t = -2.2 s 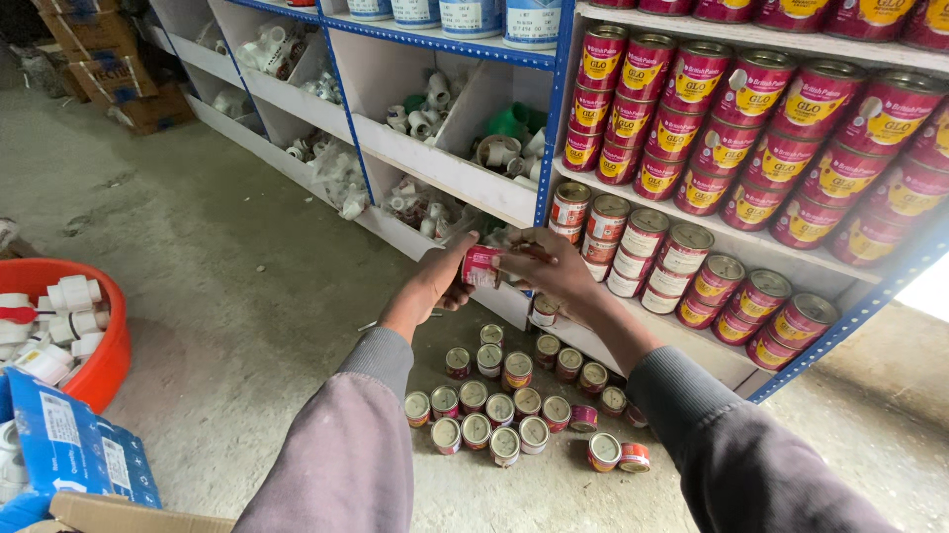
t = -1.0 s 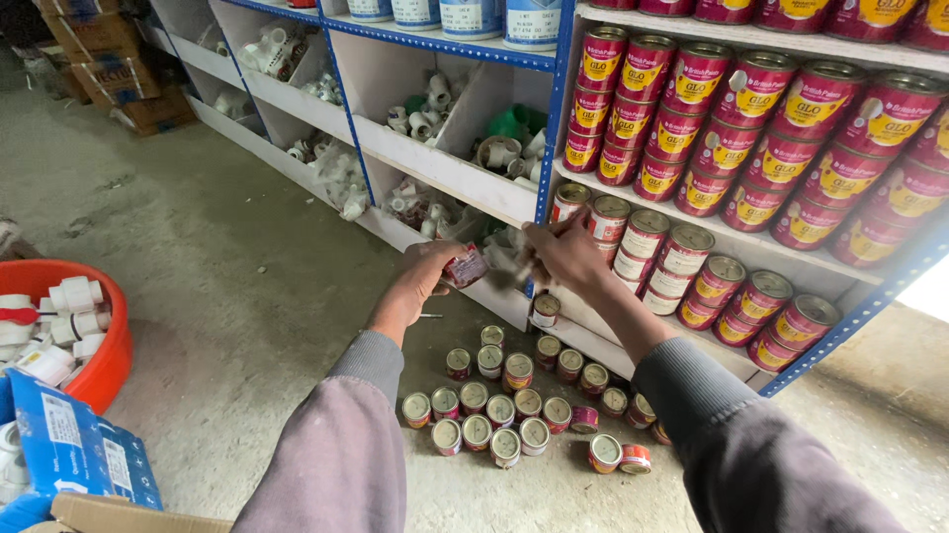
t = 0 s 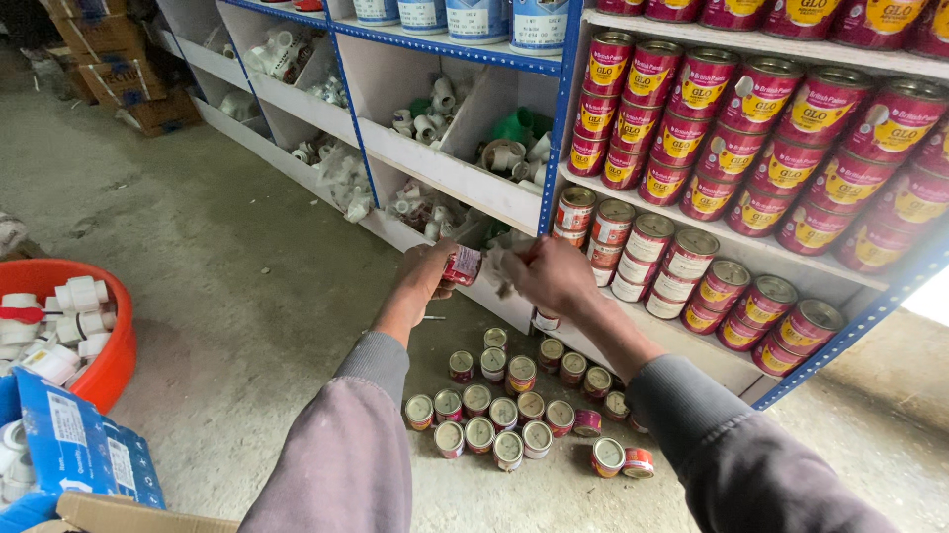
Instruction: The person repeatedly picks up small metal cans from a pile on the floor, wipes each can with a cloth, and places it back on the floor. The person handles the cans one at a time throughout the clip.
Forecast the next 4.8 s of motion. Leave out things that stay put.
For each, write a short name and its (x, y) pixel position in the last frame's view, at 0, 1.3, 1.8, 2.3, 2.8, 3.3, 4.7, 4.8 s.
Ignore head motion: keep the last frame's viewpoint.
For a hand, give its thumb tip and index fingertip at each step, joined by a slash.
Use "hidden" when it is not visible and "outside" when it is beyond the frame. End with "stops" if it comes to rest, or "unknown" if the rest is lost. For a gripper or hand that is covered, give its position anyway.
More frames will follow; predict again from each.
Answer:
small pink paint can: (463, 265) (464, 261) (460, 263) (455, 241) (446, 251) (456, 258) (369, 398) (368, 406)
red-handled paintbrush: (512, 262) (511, 262) (539, 250) (537, 237) (523, 242) (524, 235) (410, 407) (407, 413)
left hand: (458, 246)/(454, 262) (445, 239)/(457, 268) (442, 241)/(451, 266) (429, 234)/(453, 257) (436, 234)/(457, 257) (440, 237)/(457, 262) (378, 408)/(368, 382) (378, 416)/(370, 390)
right hand: (500, 260)/(505, 287) (489, 253)/(484, 266) (519, 236)/(511, 247) (533, 215)/(523, 230) (531, 213)/(513, 233) (503, 219)/(498, 247) (394, 414)/(391, 410) (392, 412)/(402, 433)

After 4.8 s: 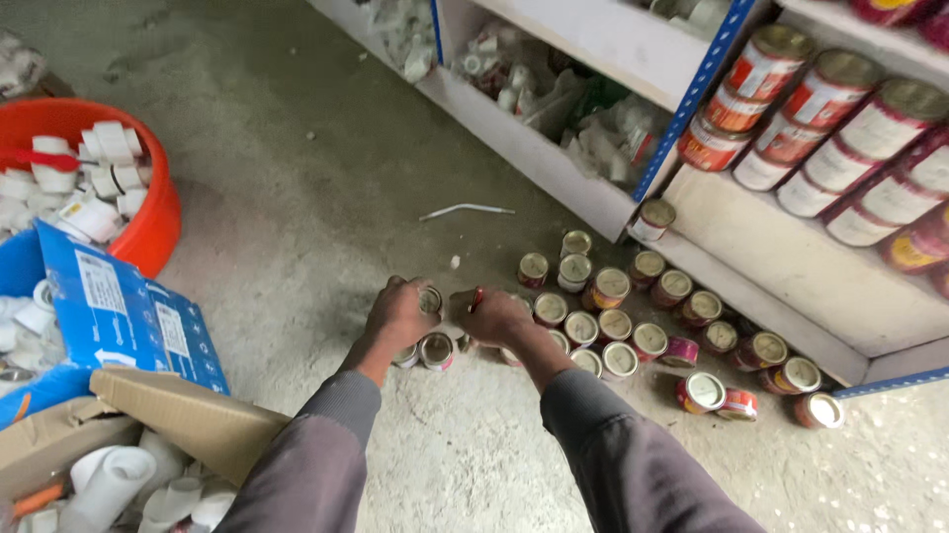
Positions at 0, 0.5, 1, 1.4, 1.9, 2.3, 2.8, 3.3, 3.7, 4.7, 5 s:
small pink paint can: (429, 301) (429, 307) (430, 314) (430, 320) hidden hidden hidden hidden hidden hidden hidden
small red and yellow paint can: (608, 289) (608, 289) (608, 289) (609, 252) (611, 190) (613, 118) (605, 123) (619, 113) (641, 130) (664, 84) (665, 92)
red-handled paintbrush: (473, 314) (485, 306) (604, 223) (616, 260) (670, 117) (817, 63) (800, 69) (789, 67) (753, 91) (778, 74) (798, 71)
left hand: (439, 313)/(430, 283) (472, 307)/(460, 291) (573, 232)/(571, 227) (570, 293)/(575, 288) (648, 188)/(631, 139) (629, 143)/(626, 94) (608, 145)/(623, 87) (615, 137)/(640, 74) (625, 142)/(654, 94) (678, 116)/(690, 33) (672, 126)/(693, 45)
right hand: (456, 311)/(466, 335) (469, 308)/(474, 323) (587, 220)/(587, 231) (598, 299)/(605, 281) (646, 129)/(663, 119) outside/(762, 56) (776, 32)/(759, 93) (752, 50)/(747, 132) (722, 70)/(720, 136) (836, 30)/(756, 62) outside/(762, 52)

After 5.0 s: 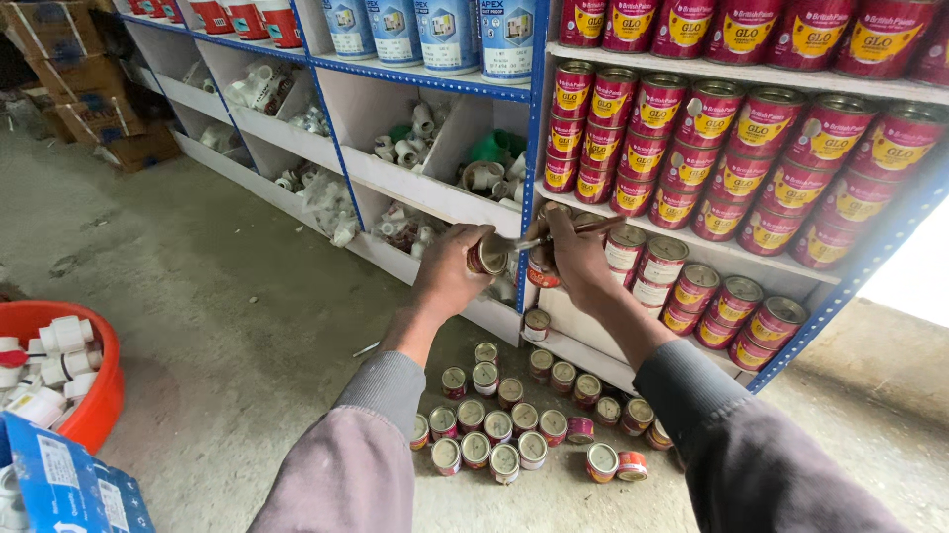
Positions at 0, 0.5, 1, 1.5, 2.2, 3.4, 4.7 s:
small red and yellow paint can: (486, 255) (481, 257) (474, 252) (475, 251) (477, 262) (442, 244) (429, 256)
red-handled paintbrush: (547, 238) (540, 226) (541, 237) (555, 241) (519, 258) (511, 265) (500, 268)
left hand: (494, 274)/(493, 229) (487, 277)/(487, 231) (484, 271)/(477, 235) (478, 269)/(478, 233) (469, 275)/(482, 240) (439, 236)/(436, 236) (431, 233)/(431, 257)
right hand: (549, 204)/(527, 231) (542, 197)/(522, 226) (544, 212)/(527, 235) (525, 228)/(530, 256) (506, 263)/(513, 290) (496, 231)/(498, 262) (484, 243)/(481, 263)

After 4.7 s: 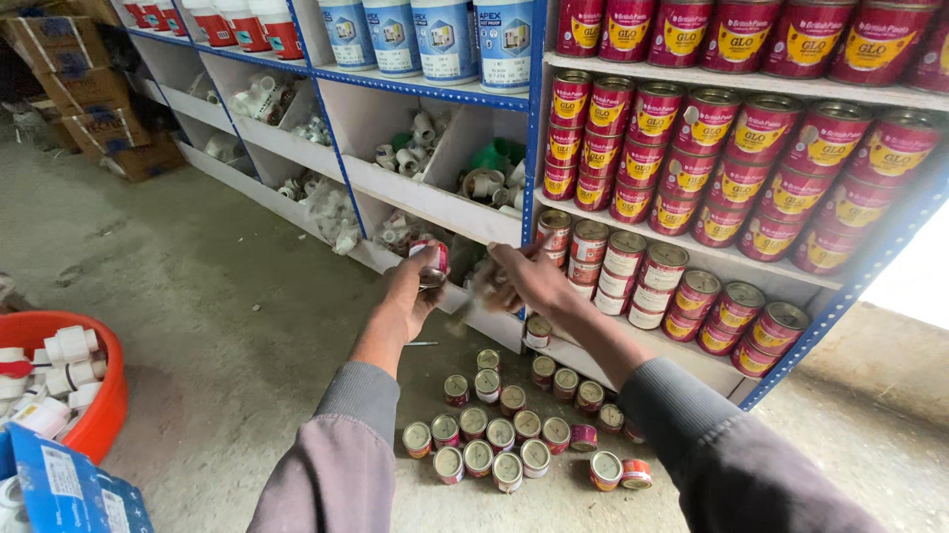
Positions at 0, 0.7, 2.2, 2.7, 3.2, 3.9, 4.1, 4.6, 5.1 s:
small red and yellow paint can: (430, 262) (437, 266) (439, 265) (436, 265) (440, 269) (435, 263) (431, 267) (358, 411) (342, 458)
red-handled paintbrush: (501, 274) (513, 253) (519, 250) (510, 249) (494, 258) (506, 260) (481, 262) (404, 422) (382, 468)
left hand: (432, 239)/(433, 263) (438, 239)/(437, 263) (434, 237)/(432, 258) (423, 241)/(429, 259) (428, 253)/(430, 266) (420, 245)/(426, 262) (417, 244)/(418, 259) (370, 413)/(354, 390) (341, 466)/(325, 450)
right hand: (484, 249)/(482, 269) (492, 230)/(479, 244) (501, 229)/(484, 245) (499, 233)/(487, 243) (485, 251)/(477, 270) (488, 258)/(478, 273) (473, 240)/(462, 259) (391, 423)/(403, 433) (373, 473)/(368, 463)

